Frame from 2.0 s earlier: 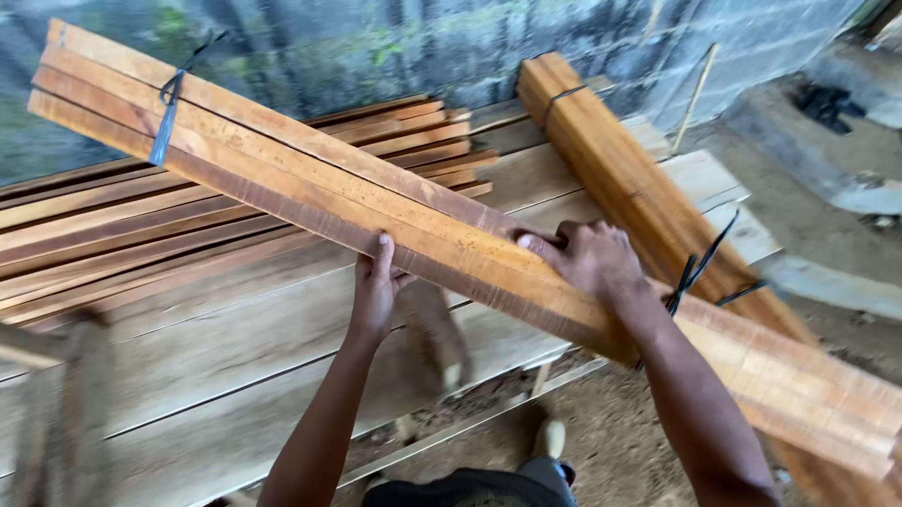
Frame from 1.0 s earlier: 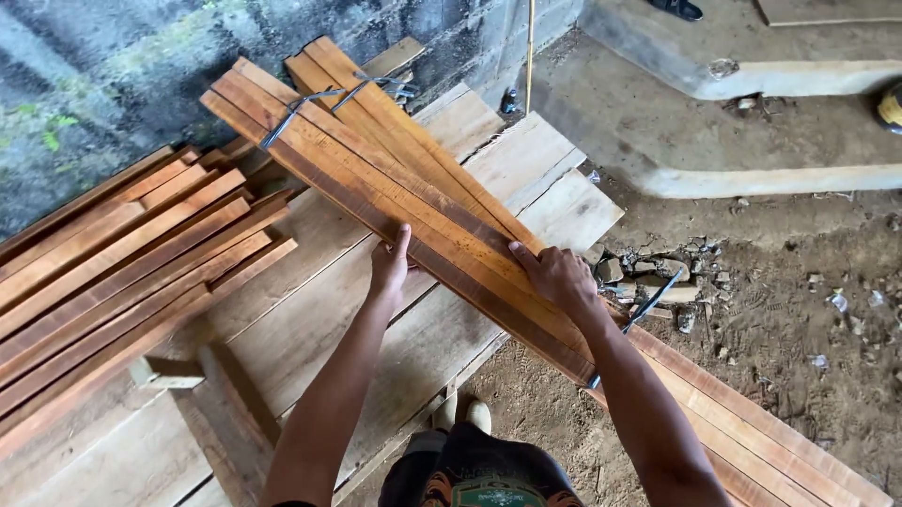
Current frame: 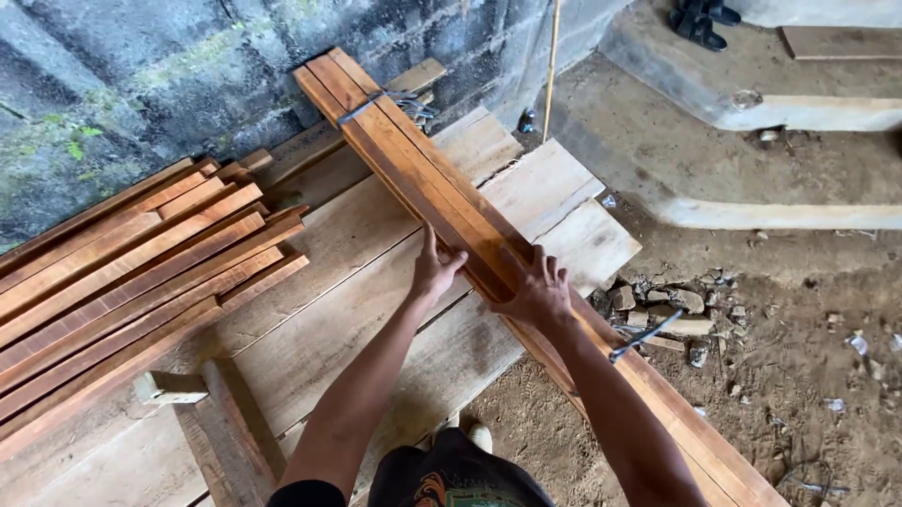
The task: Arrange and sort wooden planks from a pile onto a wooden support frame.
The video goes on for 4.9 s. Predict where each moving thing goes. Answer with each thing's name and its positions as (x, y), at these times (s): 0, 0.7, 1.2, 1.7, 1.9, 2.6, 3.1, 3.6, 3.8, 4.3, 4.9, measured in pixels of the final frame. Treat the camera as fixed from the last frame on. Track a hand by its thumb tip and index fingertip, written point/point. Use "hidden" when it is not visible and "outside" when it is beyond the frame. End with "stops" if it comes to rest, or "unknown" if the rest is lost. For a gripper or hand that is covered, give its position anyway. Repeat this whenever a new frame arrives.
tied bundle of wooden planks: (510, 268) (520, 280) (527, 255) (362, 125) stops
long reddish wooden plank: hidden hidden hidden (74, 305) (74, 305) (74, 305) (74, 305) (74, 305) (74, 305) (74, 305) (63, 341)
left hand: (462, 254)/(422, 221) (473, 261)/(433, 228) (486, 284)/(488, 248) (418, 335)/(416, 302) (348, 398)/(339, 364) outside outside outside outside outside outside
right hand: (489, 312)/(503, 248) (487, 319)/(505, 253) (494, 291)/(511, 243) (465, 317)/(473, 274) (405, 374)/(413, 324) outside outside/(67, 470) outside outside (20, 336)/(28, 306) (33, 339)/(2, 323)

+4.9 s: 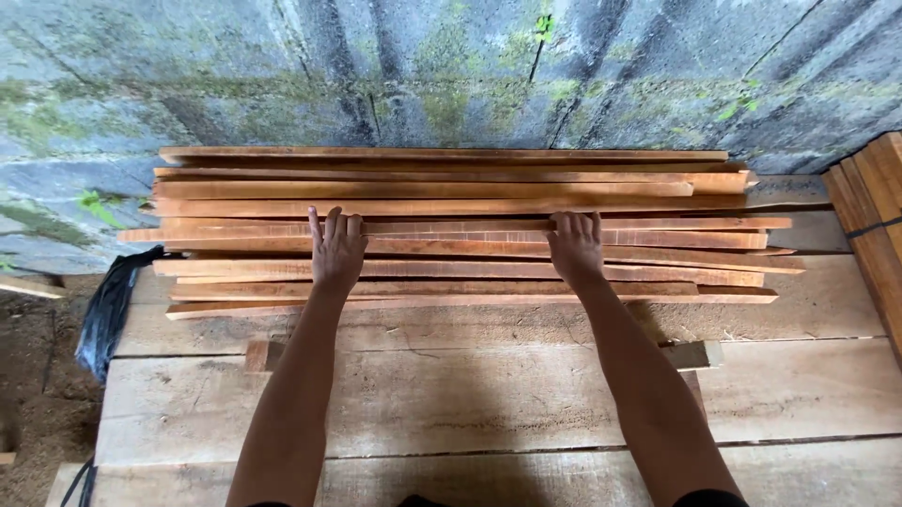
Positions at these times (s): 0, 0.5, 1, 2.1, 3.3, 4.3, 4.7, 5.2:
long reddish wooden plank: (457, 225) (447, 332) (482, 367) (484, 366) (481, 370) (477, 388) (484, 379) (485, 393)
left hand: (366, 241)/(356, 221) (346, 358)/(329, 334) (375, 391)/(358, 372) (376, 414)/(365, 384) (385, 414)/(379, 404) (379, 453)/(372, 459) (385, 439)/(377, 435) (380, 458)/(374, 449)
right hand: (548, 235)/(554, 214) (561, 350)/(592, 324) (546, 389)/(569, 371) (559, 412)/(571, 379) (575, 419)/(574, 402) (570, 452)/(577, 444) (576, 454)/(571, 435) (581, 473)/(582, 451)

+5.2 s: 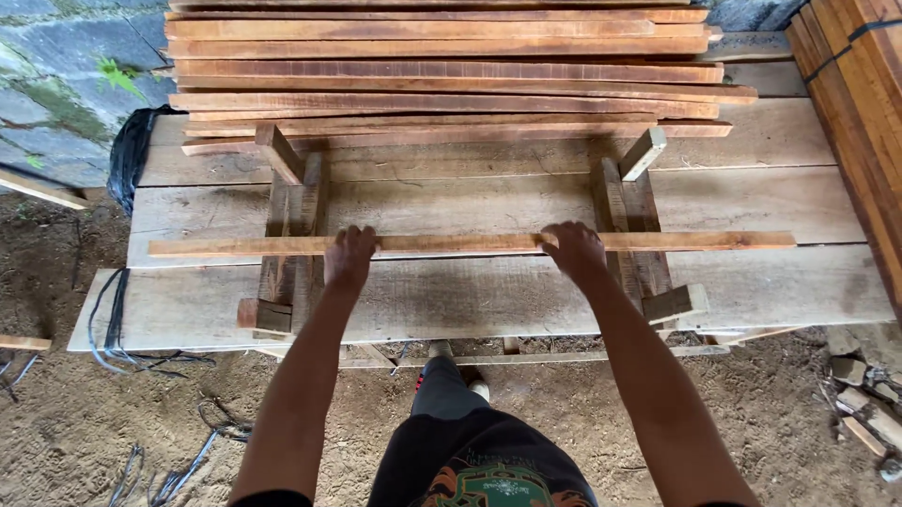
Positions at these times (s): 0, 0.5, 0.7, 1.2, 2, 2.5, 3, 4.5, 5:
long reddish wooden plank: (472, 244) (461, 254) (466, 256) (464, 266) (460, 283) (466, 290) (465, 293) (461, 301) (461, 301)
left hand: (374, 247)/(369, 236) (374, 256)/(370, 251) (375, 256)/(372, 244) (374, 270)/(374, 266) (371, 290)/(368, 290) (379, 299)/(369, 289) (385, 311)/(369, 289) (368, 98)/(358, 85) (374, 38)/(363, 8)
right hand: (543, 247)/(545, 232) (535, 258)/(544, 244) (546, 257)/(548, 248) (546, 273)/(550, 259) (543, 286)/(550, 282) (549, 305)/(557, 275) (544, 301)/(562, 283) (529, 106)/(531, 86) (518, 41)/(532, 20)

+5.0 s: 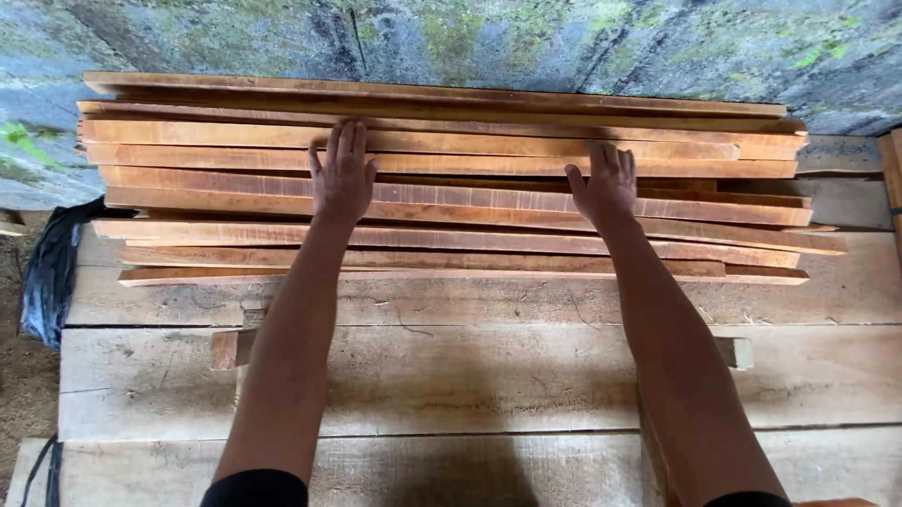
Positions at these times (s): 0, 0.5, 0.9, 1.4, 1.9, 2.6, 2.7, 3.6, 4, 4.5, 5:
shorter orange wooden plank: (409, 141) (411, 171) (414, 229) (455, 395) (466, 367) (473, 390) (471, 391) (467, 411) (466, 425) (466, 442) (462, 444)
left hand: (375, 162)/(361, 125) (364, 176)/(358, 165) (371, 245)/(356, 226) (404, 425)/(391, 406) (409, 388)/(406, 364) (415, 407)/(415, 376) (410, 405)/(413, 376) (396, 439)/(398, 414) (392, 453)/(393, 433) (393, 488)/(384, 455) (380, 473)/(375, 453)
right hand: (566, 172)/(588, 148) (570, 182)/(582, 163) (558, 254)/(583, 216) (572, 405)/(595, 384) (551, 383)/(566, 362) (557, 405)/(567, 368) (560, 407)/(565, 370) (567, 412)/(569, 398) (561, 434)/(569, 414) (559, 449)/(569, 439) (554, 455)/(571, 449)

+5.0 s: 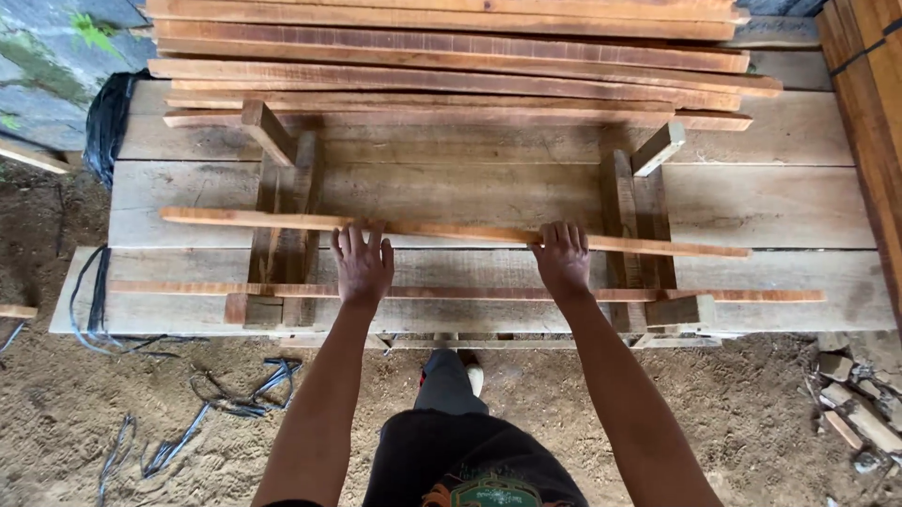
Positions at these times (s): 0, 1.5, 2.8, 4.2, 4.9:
shorter orange wooden plank: (454, 231) (457, 279) stops
orange-brown wooden plank: (440, 20) (440, 20) (440, 20) (440, 14) (441, 113)
left hand: (386, 242)/(382, 220) (380, 250)/(371, 269) (360, 123)/(356, 129) (362, 17)/outside (359, 123)/(332, 106)
right hand: (532, 247)/(544, 232) (538, 268)/(550, 276) (558, 127)/(558, 130) (550, 39)/(559, 18) (569, 125)/(597, 106)

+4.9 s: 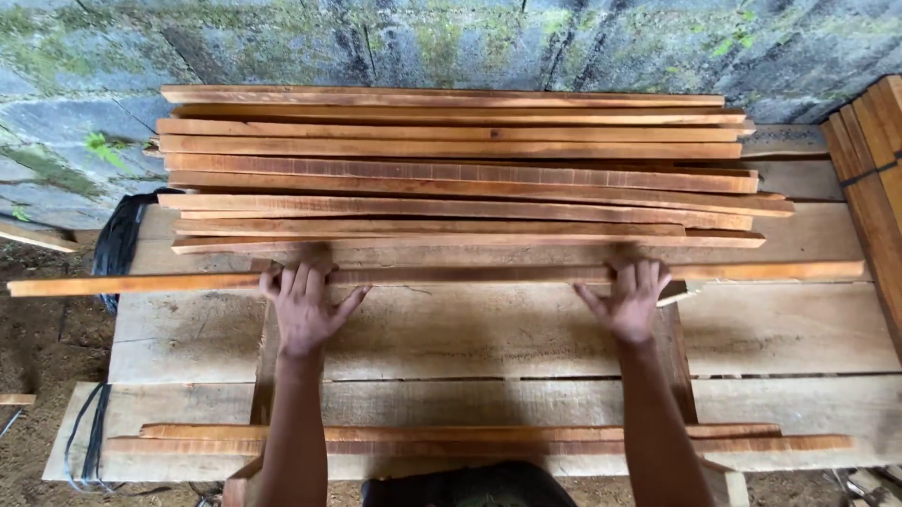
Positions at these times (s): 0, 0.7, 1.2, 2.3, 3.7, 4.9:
orange-brown wooden plank: (444, 275) (467, 314) (465, 316) (457, 338) (463, 383) (463, 426)
left hand: (358, 286)/(329, 269) (392, 321)/(371, 300) (386, 312)/(369, 297) (373, 340)/(364, 337) (379, 386)/(368, 378) (384, 395)/(382, 411)
right hand: (577, 281)/(606, 262) (560, 324)/(572, 307) (568, 321)/(576, 303) (573, 336)/(577, 328) (556, 387)/(572, 377) (555, 386)/(570, 398)

